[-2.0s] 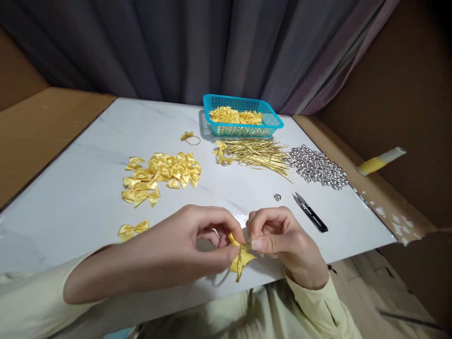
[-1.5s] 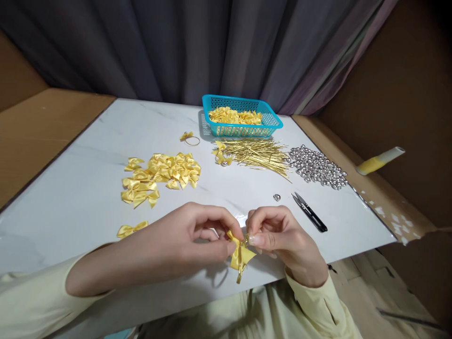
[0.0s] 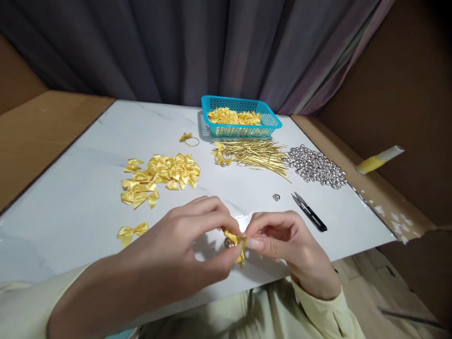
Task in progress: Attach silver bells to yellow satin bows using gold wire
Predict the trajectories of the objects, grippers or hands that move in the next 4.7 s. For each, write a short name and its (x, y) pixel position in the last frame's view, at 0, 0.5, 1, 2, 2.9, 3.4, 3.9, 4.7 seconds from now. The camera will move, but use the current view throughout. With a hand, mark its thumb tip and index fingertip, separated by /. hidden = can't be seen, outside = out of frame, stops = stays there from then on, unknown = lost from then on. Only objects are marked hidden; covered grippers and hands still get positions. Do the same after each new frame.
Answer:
yellow satin bow with silver bell and gold wire loop: (237, 245) (239, 227) (242, 228) (240, 231) (242, 232) (245, 240) (243, 259) (238, 255)
left hand: (235, 244)/(243, 243) (243, 258)/(219, 276) (238, 248)/(231, 272) (240, 254)/(238, 273) (232, 249)/(233, 272) (223, 258)/(238, 275) (222, 279)/(231, 297) (235, 267)/(242, 294)
right hand: (245, 243)/(245, 244) (251, 245)/(239, 245) (254, 254)/(237, 245) (250, 252)/(238, 257) (253, 248)/(242, 258) (257, 248)/(250, 248) (255, 243)/(266, 237) (252, 240)/(249, 217)

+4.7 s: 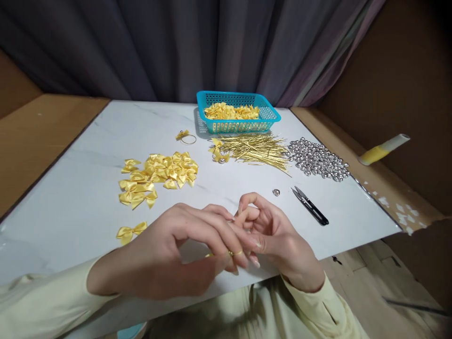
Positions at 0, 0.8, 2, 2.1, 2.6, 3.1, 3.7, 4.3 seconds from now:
yellow satin bow with silver bell and gold wire loop: (230, 255) (233, 251) (222, 239) (223, 237) (224, 232) stops
black thread snips: (311, 206) (312, 201) (264, 267) (260, 268) (259, 264) (259, 263) (258, 258) (260, 264)
left hand: (228, 267)/(232, 296) (221, 263)/(233, 280) (201, 265)/(221, 278) (201, 262)/(219, 277) (207, 260)/(221, 270) (207, 256)/(223, 261) stops
right hand: (244, 239)/(243, 215) (311, 206)/(312, 200) (251, 277)/(241, 258) (252, 276)/(240, 263) (257, 273)/(244, 266) (251, 267)/(244, 270) (251, 262)/(245, 267) (256, 267)/(247, 261)

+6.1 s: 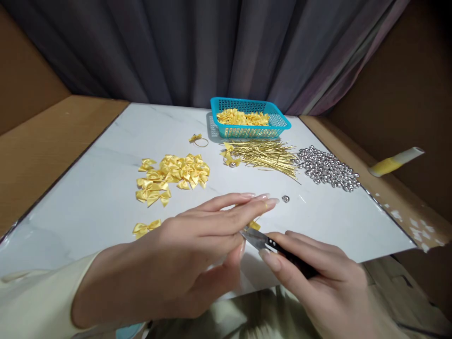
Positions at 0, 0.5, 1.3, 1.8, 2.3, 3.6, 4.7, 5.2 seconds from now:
yellow satin bow with silver bell and gold wire loop: (253, 225) (251, 224) (249, 221) (246, 214) (255, 217) (277, 221) (262, 275) (266, 275)
black thread snips: (278, 250) (276, 250) (315, 206) (319, 207) stops
left hand: (234, 249)/(252, 263) (232, 244)/(263, 234) (238, 234)/(248, 252) (241, 235)/(254, 252) (230, 174)/(210, 202) (230, 199)/(232, 194) (231, 193)/(238, 186) (230, 198)/(235, 187)
right hand: (264, 255)/(256, 250) (260, 249)/(254, 250) (308, 208)/(312, 203) (248, 227)/(240, 250) (257, 226)/(256, 254) (280, 224)/(288, 245) (229, 237)/(223, 243) (241, 233)/(233, 231)

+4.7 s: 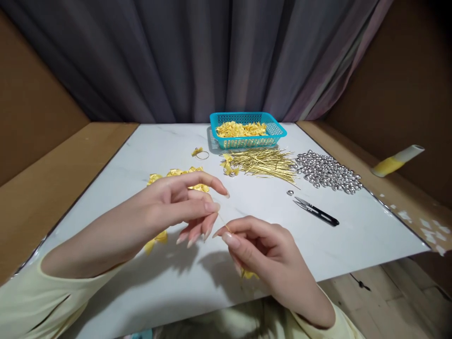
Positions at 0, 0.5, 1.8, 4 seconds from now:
yellow satin bow with silver bell and gold wire loop: (248, 272) (253, 273) (272, 254) (244, 255)
left hand: (222, 203)/(229, 197) (221, 207)/(227, 197) (236, 227)/(238, 235) (226, 246)/(228, 271)
right hand: (221, 240)/(217, 246) (232, 237)/(226, 236) (244, 243)/(252, 237) (258, 249)/(246, 270)

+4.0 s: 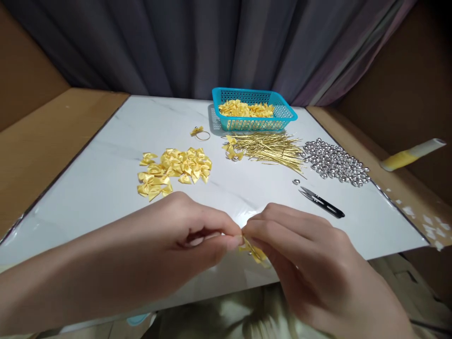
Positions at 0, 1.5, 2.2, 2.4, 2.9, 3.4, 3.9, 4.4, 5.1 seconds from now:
yellow satin bow with silver bell and gold wire loop: (253, 251) (231, 236) (291, 226) (299, 237) (306, 235) (289, 226) (298, 232) (303, 236) (299, 226)
right hand: (270, 245)/(256, 269) (230, 250)/(214, 223) (287, 229)/(300, 199) (295, 237)/(320, 192) (298, 231)/(345, 178) (301, 230)/(308, 230) (309, 223)/(323, 237) (329, 228)/(336, 245) (303, 231)/(312, 232)

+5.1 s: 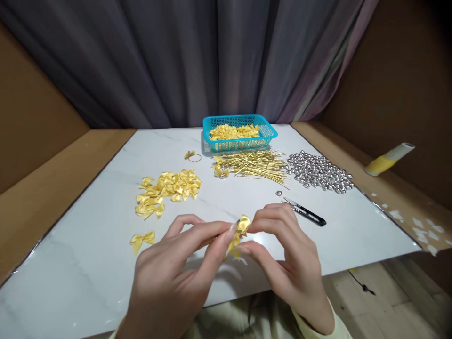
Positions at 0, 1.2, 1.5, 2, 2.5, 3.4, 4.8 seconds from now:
yellow satin bow with silver bell and gold wire loop: (239, 234) (245, 240) (243, 244) (246, 252) stops
left hand: (225, 231)/(230, 234) (241, 240)/(245, 235) (243, 242)/(244, 236) (244, 244)/(244, 244) (249, 244)/(246, 245) (253, 234)/(250, 243) (255, 226)/(250, 234)
right hand: (246, 239)/(247, 238) (255, 237)/(246, 239) (257, 238)/(247, 238) (261, 237)/(246, 238) (260, 240)/(245, 236) (253, 245)/(250, 249) (250, 233)/(255, 248)

